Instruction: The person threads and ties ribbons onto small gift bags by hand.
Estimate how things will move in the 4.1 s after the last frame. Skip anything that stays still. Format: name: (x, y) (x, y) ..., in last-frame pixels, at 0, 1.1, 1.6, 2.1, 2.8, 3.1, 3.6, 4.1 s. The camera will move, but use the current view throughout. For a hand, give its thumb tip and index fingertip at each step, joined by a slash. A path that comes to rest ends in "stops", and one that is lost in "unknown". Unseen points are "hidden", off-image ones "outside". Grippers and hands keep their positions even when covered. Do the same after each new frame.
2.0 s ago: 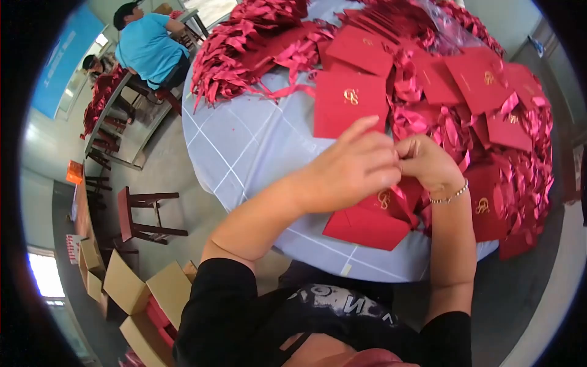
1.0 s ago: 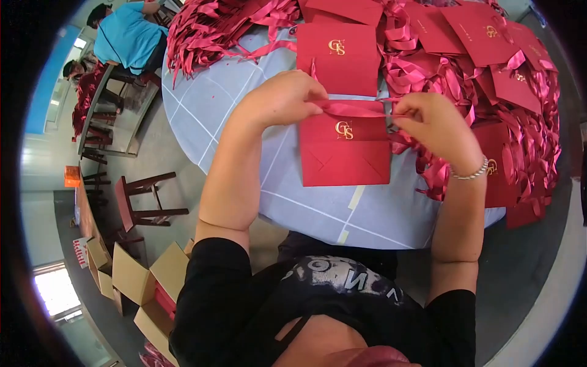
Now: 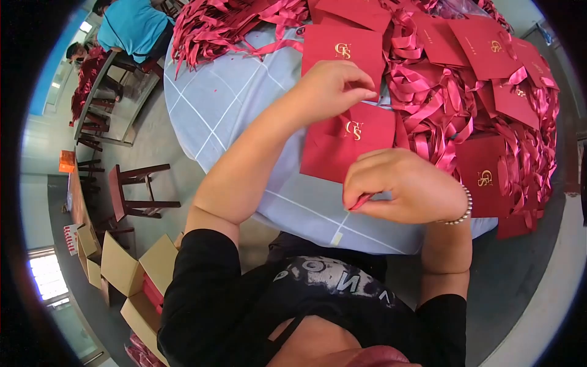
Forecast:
red gift bag with gold logo: (349, 142) (333, 154) (334, 150) (338, 149) (346, 156) (350, 161) (340, 174) (347, 160)
pink-red satin ribbon: (356, 170) (356, 129) (352, 125) (353, 126) (359, 126) (361, 135) (338, 151) (347, 137)
left hand: (369, 97)/(367, 86) (340, 123)/(341, 106) (335, 119)/(335, 102) (338, 112)/(341, 97) (349, 117)/(353, 105) (354, 124)/(359, 114) (339, 137)/(338, 127) (344, 123)/(339, 115)
right hand: (358, 210)/(359, 204) (371, 101)/(362, 107) (363, 110)/(357, 106) (363, 110)/(365, 109) (373, 115)/(376, 118) (377, 121)/(380, 124) (358, 134)/(364, 136) (366, 118)/(375, 118)

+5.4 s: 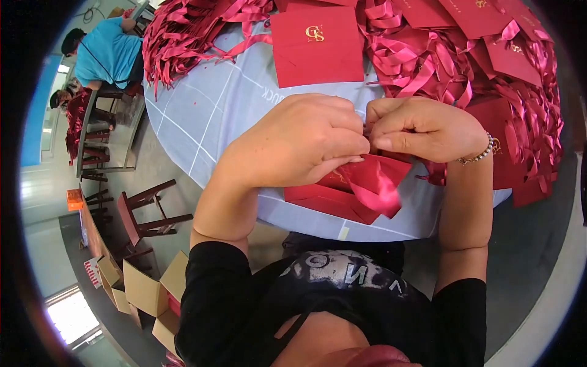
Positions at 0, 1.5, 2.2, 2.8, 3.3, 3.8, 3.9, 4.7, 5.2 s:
red gift bag with gold logo: (347, 188) (374, 184) (344, 175) (297, 125) (334, 125) (333, 134) (333, 134) (327, 143) (345, 127)
pink-red satin ribbon: (378, 188) (382, 165) (365, 80) (359, 9) (309, 47) (315, 53) stops
pink-red satin ribbon: hidden hidden hidden hidden hidden (438, 48) (423, 58) (379, 71) (379, 70)
left hand: (349, 164)/(356, 151) (349, 178)/(364, 168) (353, 132)/(348, 130) (285, 56)/(312, 33) (317, 84)/(313, 66) (320, 110)/(317, 84) (319, 110)/(319, 82) (324, 118)/(327, 87) (322, 110)/(331, 79)
right hand: (382, 156)/(377, 153) (327, 91)/(320, 113) (384, 48)/(389, 51) (341, 107)/(337, 81) (428, 61)/(438, 55) (440, 49)/(445, 46) (419, 54)/(417, 48) (344, 108)/(350, 103) (361, 86)/(368, 86)

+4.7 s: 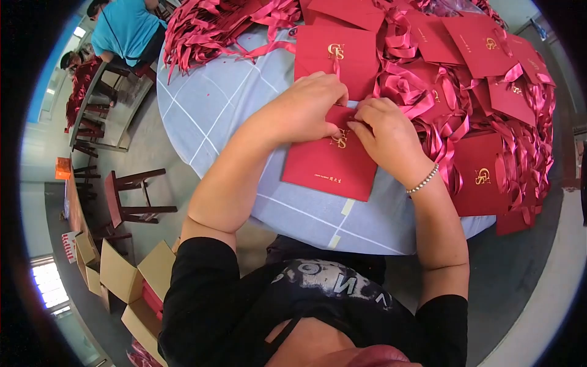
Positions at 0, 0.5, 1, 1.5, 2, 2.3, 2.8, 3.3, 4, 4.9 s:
red gift bag with gold logo: (332, 154) (353, 142) (357, 141) (362, 141) (353, 139) (350, 137) (353, 143) (352, 156) (373, 156) (368, 195)
pink-red satin ribbon: (390, 96) (391, 96) (391, 96) (396, 99) (365, 112) (359, 114) (363, 113) (357, 116) (377, 120) (383, 169)
left hand: (333, 131)/(341, 103) (334, 123)/(347, 97) (340, 117)/(367, 94) (331, 117)/(342, 92) (334, 113)/(340, 91) (333, 113)/(339, 88) (337, 118)/(344, 92) (342, 123)/(354, 103) (352, 132)/(358, 109) (358, 170)/(365, 158)
right hand: (354, 125)/(359, 121) (373, 108)/(379, 108) (378, 106)/(387, 108) (384, 98)/(388, 94) (356, 114)/(357, 110) (355, 115)/(352, 109) (356, 114)/(357, 111) (356, 119)/(361, 118) (372, 123)/(377, 108) (372, 159)/(373, 149)

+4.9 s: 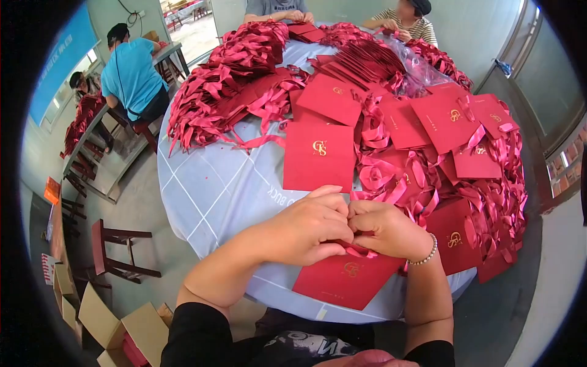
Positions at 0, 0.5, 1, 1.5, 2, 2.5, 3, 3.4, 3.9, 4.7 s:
red gift bag with gold logo: (349, 273) (335, 249) (334, 248) (329, 246) (330, 247) (328, 251) (326, 250) (328, 250) (326, 248) (328, 273)
pink-red satin ribbon: (360, 251) (340, 216) (345, 210) (360, 193) (347, 221) (341, 231) (338, 226) (341, 227) (342, 228) (359, 264)
left hand: (339, 255)/(344, 245) (326, 223)/(329, 213) (322, 223)/(321, 213) (309, 212)/(313, 204) (333, 202)/(332, 198) (332, 219)/(327, 216) (330, 215)/(328, 211) (331, 216)/(330, 214) (328, 215)/(325, 211) (340, 252)/(342, 246)
right hand: (351, 244)/(351, 237) (342, 218)/(344, 205) (368, 203)/(365, 197) (409, 175)/(405, 162) (371, 206)/(366, 192) (355, 217)/(356, 215) (348, 212)/(351, 212) (346, 216)/(350, 214) (351, 220)/(355, 215) (355, 238)/(363, 238)

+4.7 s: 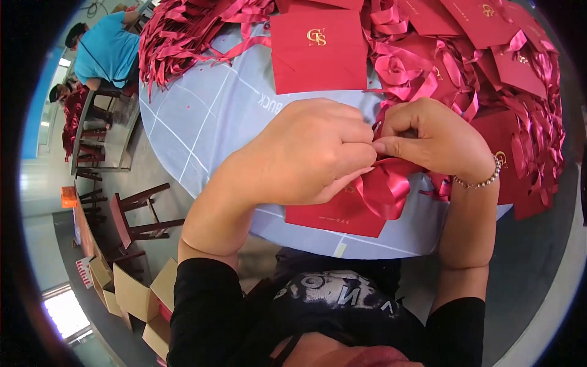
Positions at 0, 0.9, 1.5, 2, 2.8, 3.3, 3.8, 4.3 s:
red gift bag with gold logo: (341, 202) (364, 209) (364, 211) (366, 201) (356, 196) (348, 133) (488, 11) outside
red gift bag with gold logo: (318, 50) (318, 50) (318, 50) (318, 50) (318, 50) (318, 50) (322, 50) (336, 67)
pink-red satin ribbon: (385, 188) (372, 196) (379, 195) (379, 193) (361, 101) (350, 53) (528, 16) outside
left hand: (356, 170)/(359, 161) (350, 188)/(365, 179) (353, 195)/(369, 192) (373, 189)/(378, 178) (367, 160)/(363, 159) (347, 89)/(338, 89) (317, 64)/(281, 18) (326, 68)/(281, 28)
right hand: (377, 148)/(389, 149) (381, 81)/(376, 126) (337, 127)/(344, 149) (362, 123)/(363, 123) (377, 95)/(369, 89) (394, 94)/(407, 108) (519, 60)/(520, 52) (399, 78)/(400, 64)

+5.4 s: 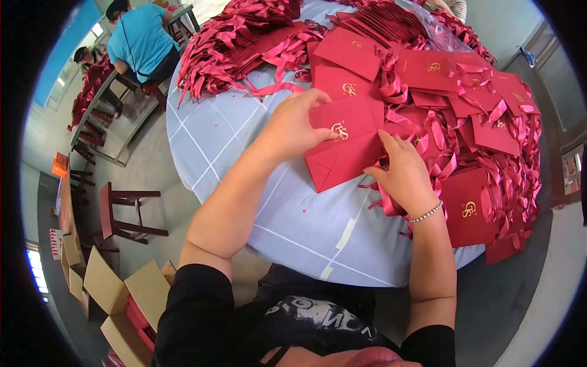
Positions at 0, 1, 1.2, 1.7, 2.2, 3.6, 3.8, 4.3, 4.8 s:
red gift bag with gold logo: (343, 142) (329, 160) (332, 163) (338, 168) (349, 181) (347, 182) (351, 184) (348, 191) (348, 191)
pink-red satin ribbon: hidden (378, 168) (378, 173) (420, 160) (377, 157) (364, 163) (366, 163) (369, 164) (360, 155)
left hand: (329, 135)/(325, 102) (322, 139)/(318, 123) (326, 140)/(320, 123) (327, 148)/(325, 127) (337, 163)/(345, 140) (336, 154)/(338, 139) (341, 155)/(341, 144) (345, 157)/(341, 151) (350, 154)/(344, 154)
right hand: (372, 168)/(381, 139) (397, 156)/(397, 146) (393, 153)/(393, 143) (427, 128)/(423, 108) (367, 150)/(365, 135) (358, 157)/(361, 160) stops

